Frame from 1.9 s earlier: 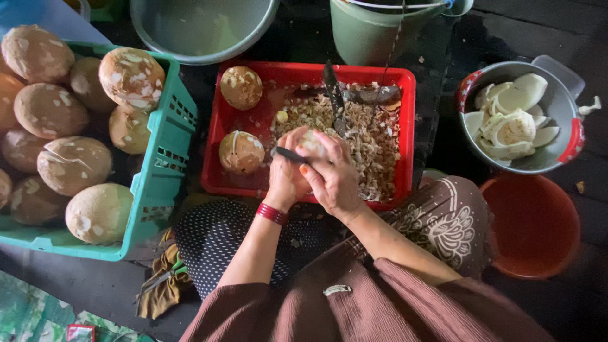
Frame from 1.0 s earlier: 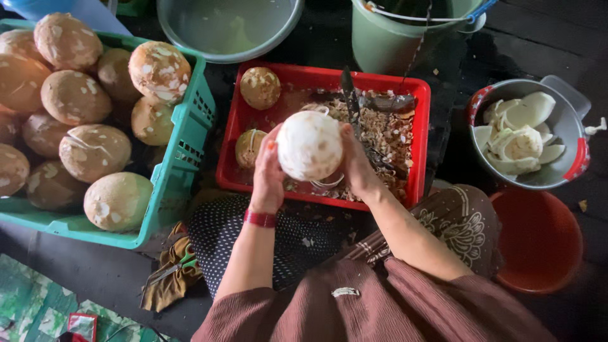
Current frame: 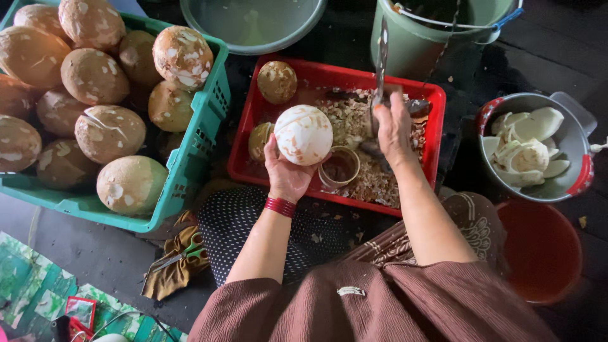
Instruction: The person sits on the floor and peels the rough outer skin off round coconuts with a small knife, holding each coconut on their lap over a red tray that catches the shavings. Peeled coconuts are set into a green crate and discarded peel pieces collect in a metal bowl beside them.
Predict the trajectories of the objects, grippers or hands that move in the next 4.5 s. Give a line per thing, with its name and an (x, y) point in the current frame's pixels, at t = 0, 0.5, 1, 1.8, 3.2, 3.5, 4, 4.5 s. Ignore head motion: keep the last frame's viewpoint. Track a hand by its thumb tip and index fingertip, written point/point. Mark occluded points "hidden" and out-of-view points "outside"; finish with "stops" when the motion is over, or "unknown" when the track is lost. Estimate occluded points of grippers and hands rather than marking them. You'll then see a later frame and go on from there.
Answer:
peeled white coconut: (303, 135) (304, 134) (303, 129) (300, 135) (340, 166) (312, 169) (325, 158) (322, 154)
large black-bladed knife: (381, 71) (378, 85) (316, 135) (321, 147) (374, 106) stops
left hand: (269, 135)/(300, 119) (269, 138)/(300, 118) (277, 133)/(296, 119) (279, 133)/(294, 122) (327, 173)/(328, 142) (285, 175)/(312, 134) (299, 160)/(298, 122) (298, 166)/(290, 126)
right hand: (376, 102)/(377, 91) (376, 121)/(366, 115) (335, 170)/(344, 165) (325, 164)/(334, 151) (367, 170)/(344, 139) (419, 142)/(393, 112) (347, 170)/(347, 145) (331, 167)/(331, 152)

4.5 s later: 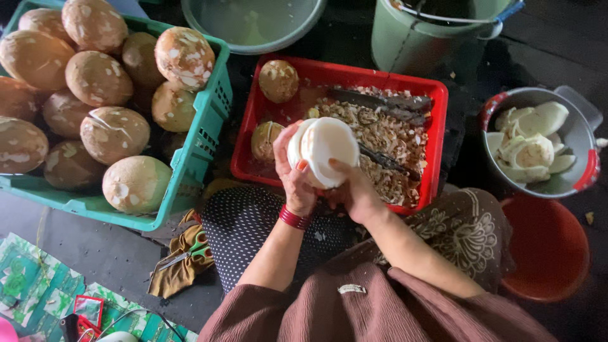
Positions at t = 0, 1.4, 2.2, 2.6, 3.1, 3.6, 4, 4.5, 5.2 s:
peeled white coconut: (324, 152) (280, 50) (279, 52) (281, 51) (282, 51) (282, 20) (303, 63) (416, 123) (510, 120)
left hand: (300, 164)/(291, 125) (266, 49)/(262, 36) (264, 51)/(257, 44) (266, 44)/(262, 37) (268, 44)/(266, 36) (263, 34)/outside (305, 80)/(279, 53) (377, 165)/(372, 111) (303, 143)/(295, 123)
right hand: (333, 165)/(333, 151) (284, 43)/(275, 17) (274, 48)/(273, 42) (282, 47)/(279, 30) (283, 44)/(286, 37) (299, 8)/outside (314, 52)/(327, 28) (434, 130)/(417, 112) (485, 111)/(477, 112)

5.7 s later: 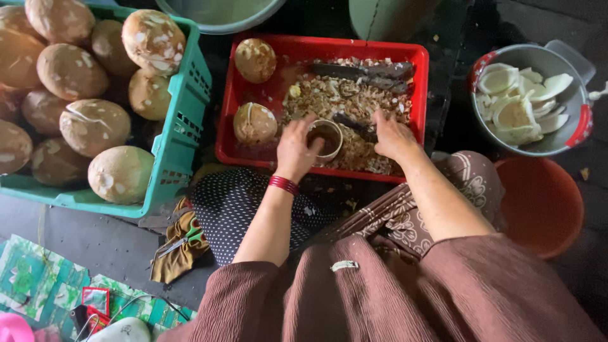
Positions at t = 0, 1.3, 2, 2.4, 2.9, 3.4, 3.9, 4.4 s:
small dark-handled peeler: (359, 126) (398, 95) (375, 97) (379, 82) (382, 88) (341, 98) (357, 94) (366, 95)
white ring-shaped stand: (323, 140) (374, 143) (353, 143) (342, 143) (342, 143) (342, 143) hidden hidden
tan unpeeled coconut: (122, 174) (122, 174) (122, 174) (122, 174) (134, 170) (274, 119) (340, 134) (342, 137)
left hand: (320, 141)/(314, 117) (385, 158)/(375, 124) (363, 165)/(362, 120) (243, 103)/(219, 72) (161, 173)/(90, 144) (246, 116)/(271, 105) (345, 160)/(307, 130) (351, 170)/(321, 117)
right hand: (379, 144)/(376, 115) (390, 103)/(393, 95) (374, 109)/(376, 105) (380, 106)/(377, 92) (380, 111)/(379, 102) (340, 126)/(336, 106) (368, 114)/(356, 107) (370, 115)/(360, 111)

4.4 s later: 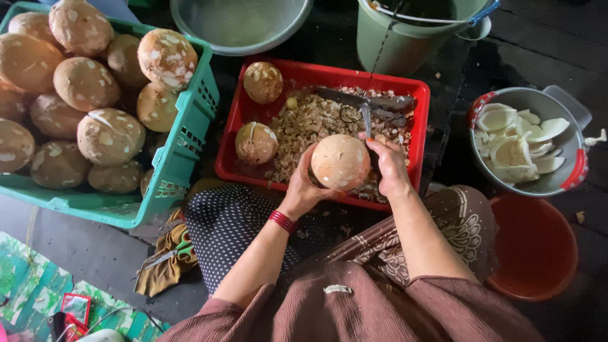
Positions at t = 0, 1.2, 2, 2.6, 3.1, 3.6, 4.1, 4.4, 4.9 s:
small dark-handled peeler: (367, 123) (406, 189) stops
large black-bladed knife: (356, 103) (352, 100) (364, 125) (338, 164) (337, 164) (347, 131) (336, 153) (363, 138) (366, 145)
left hand: (347, 195)/(322, 140) (354, 188)/(326, 141) (356, 190)/(321, 133) (348, 184)/(321, 130) (351, 181)/(321, 130) (356, 176)/(320, 132) (351, 179)/(321, 133) stops
right hand: (370, 142)/(360, 137) (371, 108)/(365, 93) (373, 152)/(375, 131) (341, 178)/(360, 140) (344, 178)/(364, 138) (348, 153)/(362, 144) (342, 170)/(362, 139) (358, 137)/(366, 133) (355, 144)/(358, 144)

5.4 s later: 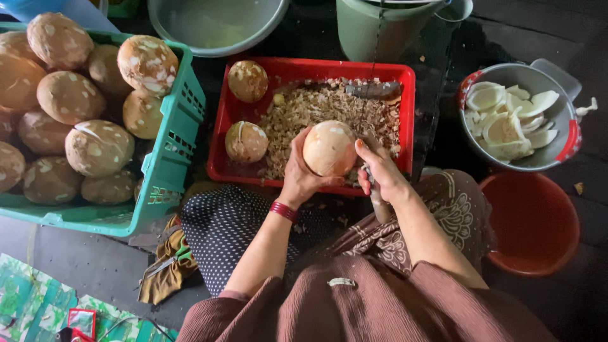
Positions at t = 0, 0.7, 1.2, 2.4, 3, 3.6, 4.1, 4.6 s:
large black-bladed knife: (365, 147) (329, 151) (370, 150) (330, 166) (331, 144) (366, 145) (361, 140) (338, 87)
tan unpeeled coconut: (330, 148) (332, 144) (332, 148) (337, 148) (334, 134) (332, 144) (330, 150) (329, 150)
left hand: (343, 180)/(308, 127) (348, 173)/(315, 124) (349, 173)/(302, 131) (344, 166)/(319, 127) (349, 162)/(309, 125) (348, 176)/(308, 127) (348, 174)/(302, 134) (347, 175)/(299, 140)
right hand: (361, 140)/(354, 142) (334, 164)/(361, 127) (365, 132)/(359, 143) (333, 180)/(361, 133) (333, 158)/(354, 117) (368, 129)/(355, 142) (361, 134)/(354, 149) (353, 109)/(353, 80)

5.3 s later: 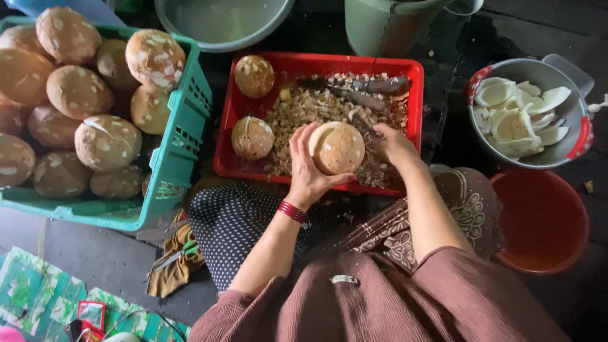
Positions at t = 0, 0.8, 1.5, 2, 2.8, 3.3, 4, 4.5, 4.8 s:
small dark-handled peeler: (365, 127) (347, 105) (341, 100) (355, 112) (342, 104) (347, 100) (330, 106) stops
left hand: (351, 175)/(311, 125) (349, 171)/(327, 127) (351, 179)/(326, 131) (347, 183)/(341, 127) (345, 179)/(334, 127) (349, 170)/(330, 125) (345, 177)/(332, 127) (342, 184)/(341, 128) (350, 173)/(316, 120)
right hand: (370, 151)/(370, 134) (342, 129)/(349, 133) (339, 128)/(333, 119) (360, 122)/(352, 119) (347, 121)/(342, 129) (346, 124)/(339, 126) (342, 141)/(341, 135) (346, 130)/(337, 131) (340, 144)/(339, 146)

